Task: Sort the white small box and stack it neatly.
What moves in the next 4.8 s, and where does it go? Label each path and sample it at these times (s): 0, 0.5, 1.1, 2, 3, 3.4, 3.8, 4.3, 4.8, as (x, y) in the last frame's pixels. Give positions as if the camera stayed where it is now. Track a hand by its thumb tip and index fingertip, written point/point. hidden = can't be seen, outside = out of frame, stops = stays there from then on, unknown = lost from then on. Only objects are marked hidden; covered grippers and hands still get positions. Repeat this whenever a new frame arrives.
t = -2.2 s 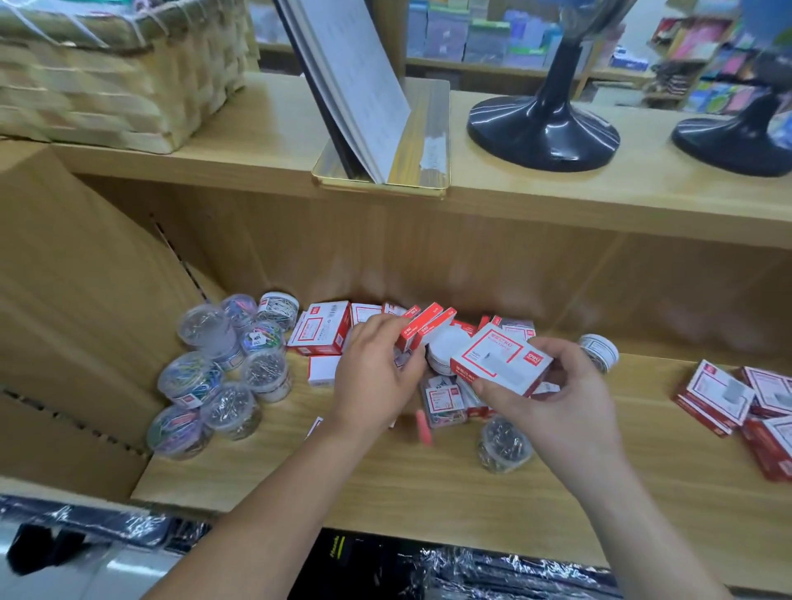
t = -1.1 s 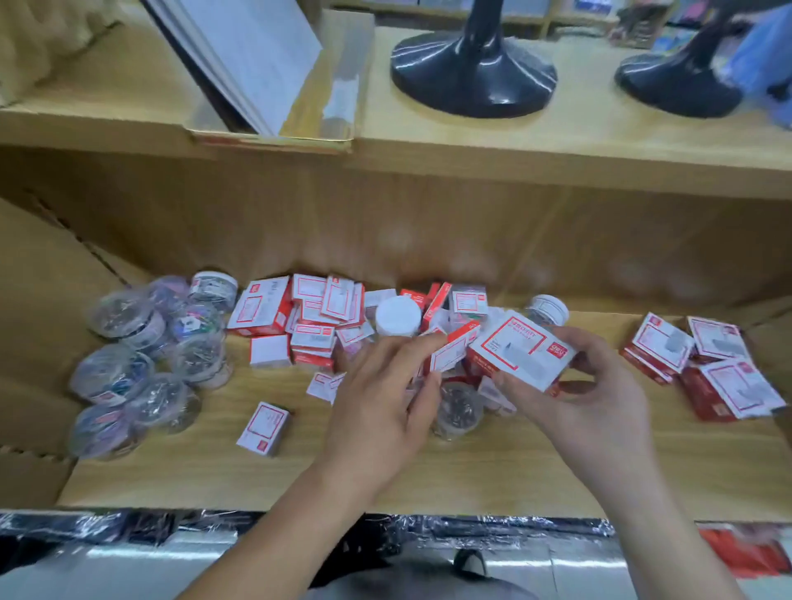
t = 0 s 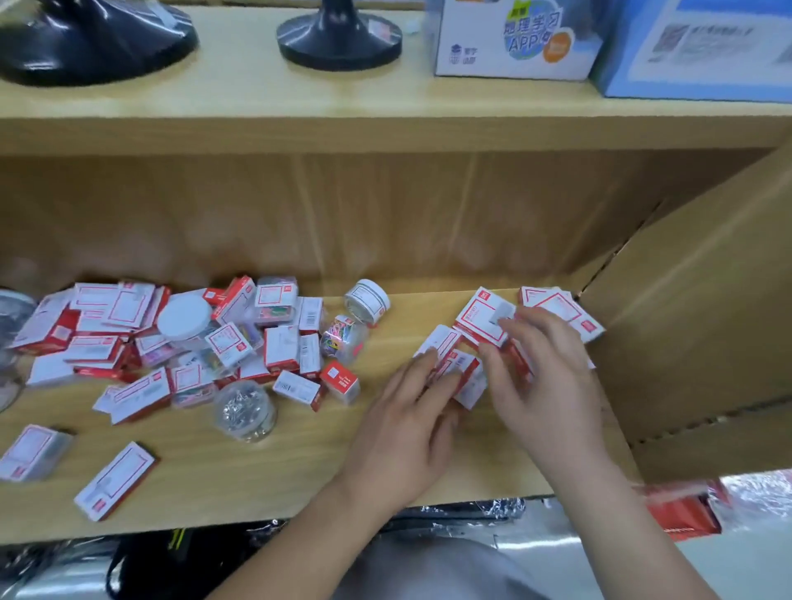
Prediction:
clear tub of silver clips: (244, 409) (244, 409) (253, 408) (161, 400) outside outside stops
clear tub of coloured clips: (343, 338) (343, 338) (331, 337) (257, 336) outside stops
small box with red-framed label: (33, 453) (33, 453) (33, 453) (33, 453) (33, 453) (37, 450) (112, 449) (120, 445) (131, 443)
flat white box with red frame: (115, 480) (105, 467) (143, 461) (143, 461) (143, 461) (135, 459) (206, 434) stops
pair of small red and white boxes: (317, 385) (288, 393) (290, 391) (290, 391) (290, 391) (290, 391) (290, 391) (278, 397) (302, 389)
left hand: (445, 418)/(458, 370) (135, 493)/(140, 461) (245, 448)/(235, 392) (151, 423)/(113, 379) outside (24, 496)/(19, 452) (118, 486)/(92, 451) (147, 470)/(101, 421) (148, 471)/(108, 418)
right hand: (490, 349)/(502, 329) (267, 404)/(264, 381) (316, 354)/(327, 325) (223, 364)/(231, 307) outside (83, 482)/(84, 455) (187, 480)/(198, 455) (260, 411)/(259, 391) (305, 411)/(308, 382)

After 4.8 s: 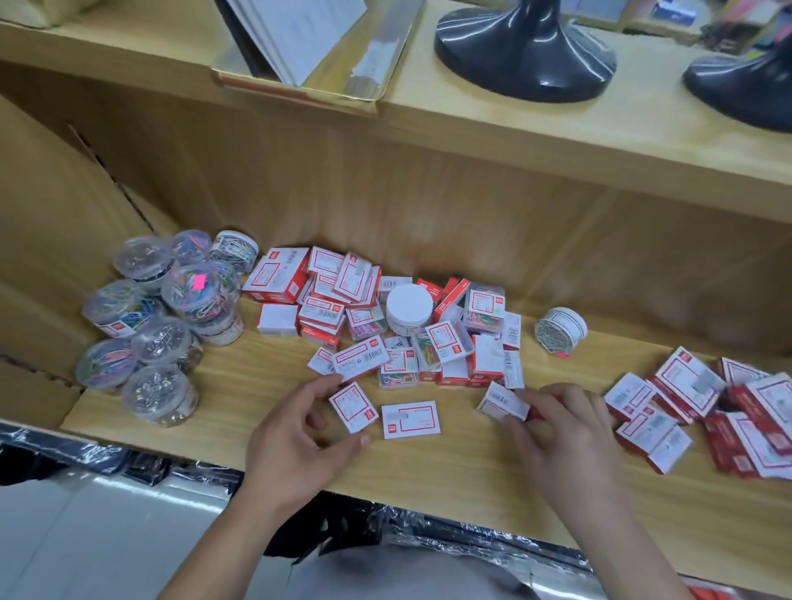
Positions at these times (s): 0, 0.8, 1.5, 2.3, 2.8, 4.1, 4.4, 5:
small box with red-framed label: (353, 408) (281, 410) (231, 391) stops
pair of small red and white boxes: (509, 403) (374, 398) (300, 395) stops
stack of small red and white boxes: (322, 313) (322, 313) (329, 315) (272, 322) (258, 330) (583, 437) stops
thin red and white box: (354, 276) (354, 276) (354, 276) (350, 280) (349, 278) (732, 483) (733, 486) (736, 494)
left hand: (368, 440)/(340, 380) (290, 434)/(278, 394) (334, 327)/(309, 302) (293, 338)/(259, 317) (272, 341)/(244, 315) (631, 478)/(599, 432) (602, 470)/(590, 431) (396, 444)/(402, 408)
right hand: (508, 426)/(518, 399) (361, 424)/(365, 405) (339, 362)/(339, 360) (332, 300)/(333, 252) (341, 278)/(335, 250) (702, 503)/(711, 490) (691, 492)/(681, 472) (540, 335)/(559, 325)

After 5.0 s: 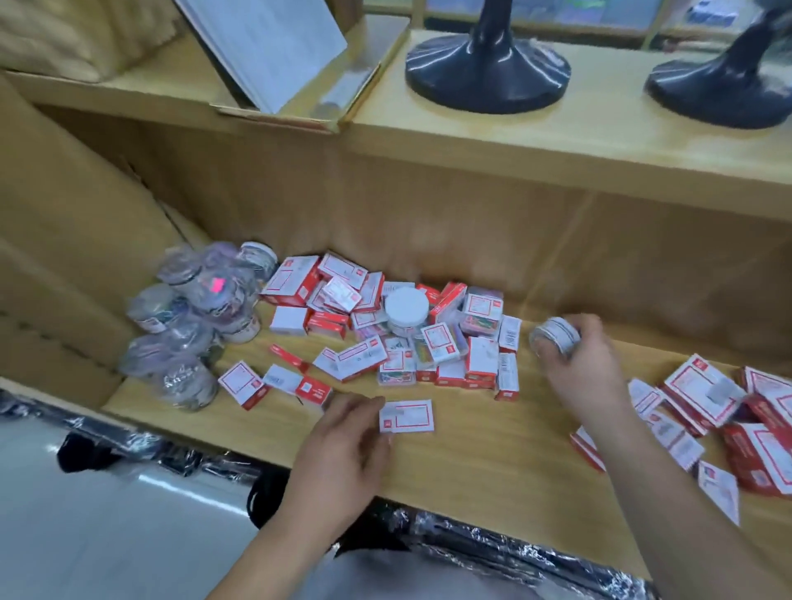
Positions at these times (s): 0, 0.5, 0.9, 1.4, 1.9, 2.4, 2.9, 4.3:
white-lidded jar with pink sticker: (556, 338) (553, 357) (513, 337) (295, 328) (215, 265) (196, 273) stops
small box with red-framed label: (243, 385) (243, 385) (243, 385) (243, 385) (243, 385) (243, 385) (230, 375) (311, 387)
pair of small red and white boxes: (298, 386) (298, 386) (298, 386) (298, 386) (298, 386) (298, 386) (302, 387) (368, 393)
clear square box of coloured clips: (439, 344) (441, 344) (420, 343) (191, 372) (184, 336) (171, 333) stops
large red and white box: (291, 280) (291, 280) (291, 280) (291, 280) (291, 280) (291, 280) (291, 280) (315, 285)
left hand: (385, 437)/(392, 403) (433, 370)/(431, 337) (416, 370)/(408, 334) (185, 393)/(160, 368) (167, 359)/(144, 332) (140, 373)/(128, 344) (261, 415)/(268, 375) (320, 311)/(314, 296)
right hand: (537, 338)/(558, 329) (529, 366)/(553, 342) (492, 355)/(515, 327) (272, 355)/(276, 318) (188, 286)/(190, 253) (186, 293)/(193, 241) (321, 409)/(309, 375) (401, 333)/(413, 303)

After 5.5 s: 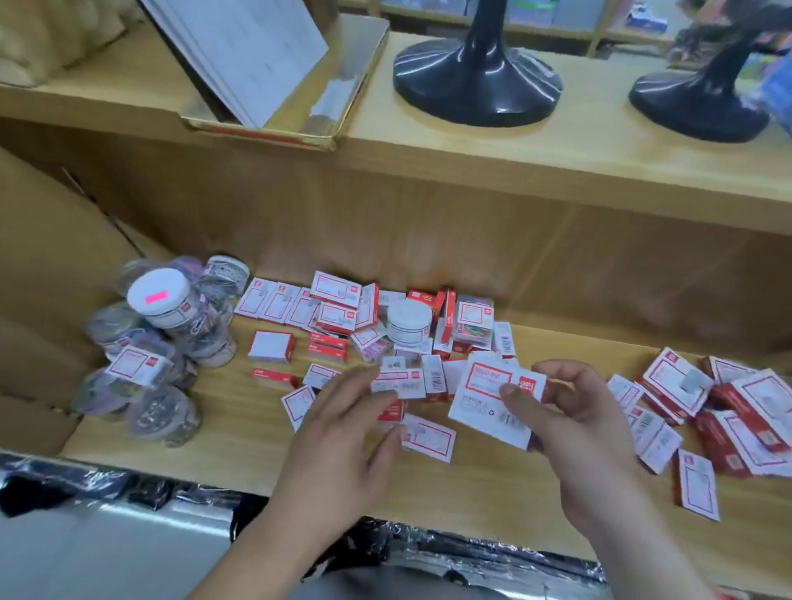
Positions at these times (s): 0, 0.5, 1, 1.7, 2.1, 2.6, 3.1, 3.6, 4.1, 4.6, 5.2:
large red and white box: (496, 398) (398, 338) (411, 324) (438, 333) (455, 351) (734, 498) outside outside hidden hidden hidden
pair of thin red and white boxes: (335, 291) (338, 292) (353, 307) (340, 295) (354, 306) (602, 461) (682, 434) (675, 423) stops
left hand: (399, 428)/(396, 394) (321, 290)/(298, 274) (344, 333)/(340, 288) (342, 318)/(335, 274) (364, 316)/(343, 282) (653, 485)/(643, 458) (709, 470)/(695, 423) (673, 478)/(686, 434) (337, 442)/(338, 408) (398, 425)/(381, 374) (398, 405)/(383, 375)
right hand: (506, 391)/(532, 373) (401, 332)/(428, 317) (418, 320)/(444, 309) (445, 331)/(446, 304) (463, 346)/(469, 318) (728, 490)/(761, 483) outside (767, 480)/(757, 463) (448, 417)/(443, 393) (437, 416)/(444, 386) (443, 421)/(448, 387)

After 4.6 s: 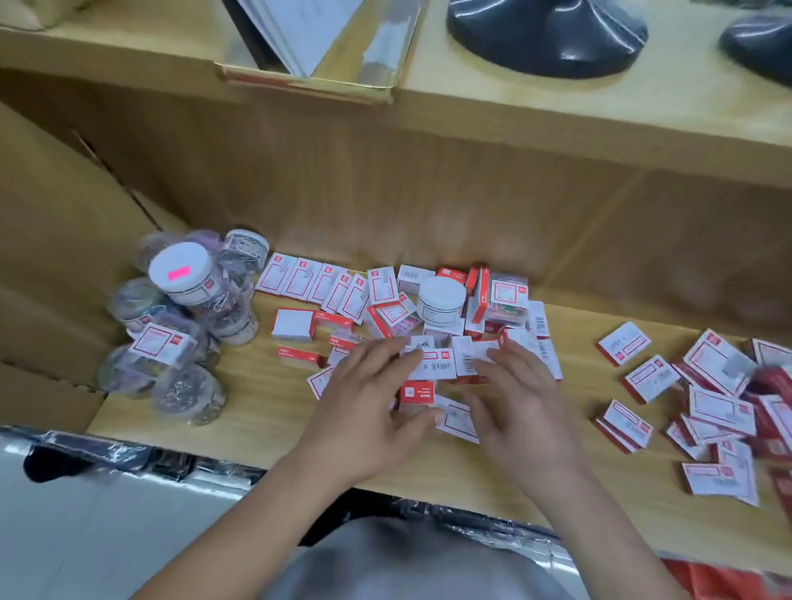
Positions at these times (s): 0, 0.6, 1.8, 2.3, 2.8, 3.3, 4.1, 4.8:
flat white box with barcode: (432, 364) (432, 358) (508, 400) (510, 418) hidden hidden (510, 416) (510, 416)
small clear box with white label: hidden hidden (434, 361) (437, 359) (365, 383) (330, 303) (311, 352) hidden
left hand: (434, 409)/(415, 355) (434, 389)/(418, 357) (438, 383)/(417, 372) (451, 374)/(424, 345) (352, 414)/(337, 369) (277, 406)/(278, 373) (243, 361)/(261, 330) (317, 300)/(306, 287)
right hand: (472, 400)/(480, 368) (478, 404)/(483, 370) (497, 421)/(504, 390) (526, 432)/(517, 408) (376, 403)/(359, 373) (304, 325)/(320, 304) (282, 370)/(304, 353) (341, 318)/(352, 315)

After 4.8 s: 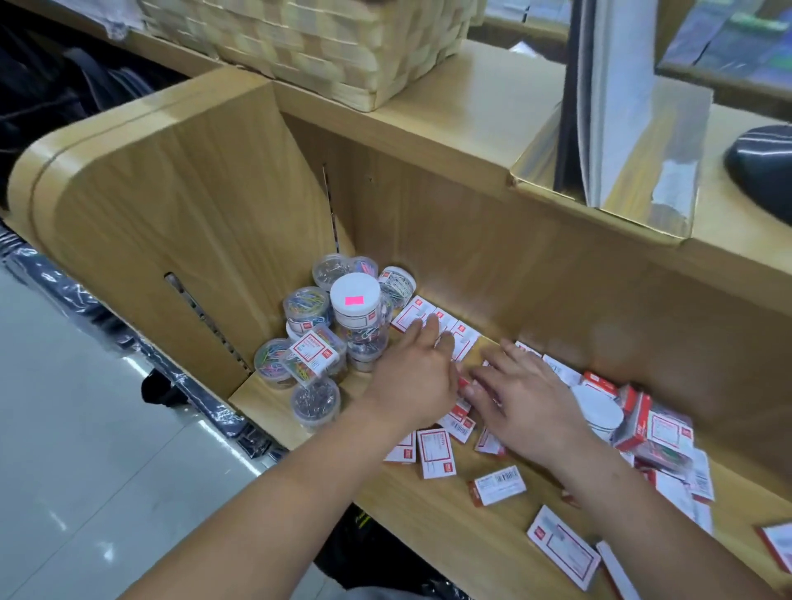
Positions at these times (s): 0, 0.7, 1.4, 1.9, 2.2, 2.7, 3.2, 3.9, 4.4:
bunch of small red and white boxes: (431, 322) (466, 347) (455, 344) (471, 355) (483, 361) (557, 378) outside hidden hidden
small white box with red sides: (490, 366) (501, 373) (482, 372) (535, 360) (557, 387) (711, 510) outside hidden hidden
clear square box of coloured clips: (667, 435) (667, 435) (667, 435) (667, 435) (667, 435) (667, 435) (667, 435) (667, 435) (684, 449)
left hand: (455, 360)/(440, 339) (505, 393)/(462, 338) (468, 368)/(442, 338) (486, 376)/(466, 343) (483, 369)/(484, 356) (562, 405)/(582, 365) outside (700, 596)/(723, 585) (628, 483)/(621, 458)
right hand: (471, 385)/(474, 381) (523, 383)/(522, 376) (465, 381)/(499, 363) (531, 356)/(546, 345) (555, 384)/(573, 371) (713, 501)/(748, 499) outside (780, 529)/(785, 507) (675, 465)/(698, 437)

